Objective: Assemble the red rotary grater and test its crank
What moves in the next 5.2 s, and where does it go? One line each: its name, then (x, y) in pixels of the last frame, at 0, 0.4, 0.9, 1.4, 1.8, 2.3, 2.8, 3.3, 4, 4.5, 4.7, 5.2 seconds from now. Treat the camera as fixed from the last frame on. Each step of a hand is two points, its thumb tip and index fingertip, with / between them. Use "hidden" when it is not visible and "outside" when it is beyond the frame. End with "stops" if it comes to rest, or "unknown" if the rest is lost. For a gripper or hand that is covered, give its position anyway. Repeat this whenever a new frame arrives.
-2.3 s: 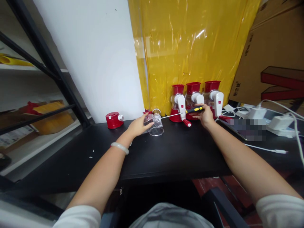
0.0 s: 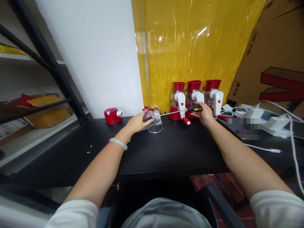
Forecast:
right hand: (200, 103)/(195, 103) (205, 102)/(196, 104) (200, 99)/(198, 106) (200, 103)/(195, 103) (203, 102)/(196, 103) (204, 100)/(196, 104) (199, 101)/(197, 103) (200, 102)/(196, 102) (200, 103)/(196, 102) (206, 103)/(196, 102) (205, 102)/(197, 101) (201, 100)/(197, 103)

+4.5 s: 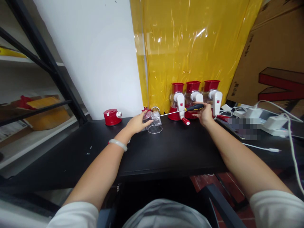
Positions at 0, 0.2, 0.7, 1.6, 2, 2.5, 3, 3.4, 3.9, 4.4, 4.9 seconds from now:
right hand: (205, 103)/(195, 103) (204, 103)/(196, 101) (200, 100)/(196, 104) (203, 103)/(195, 103) (201, 105)/(196, 102) (198, 100)/(197, 106) (202, 104)/(196, 102) (201, 104)/(197, 103) (199, 100)/(198, 106) (201, 104)/(195, 103) (204, 102)/(194, 103)

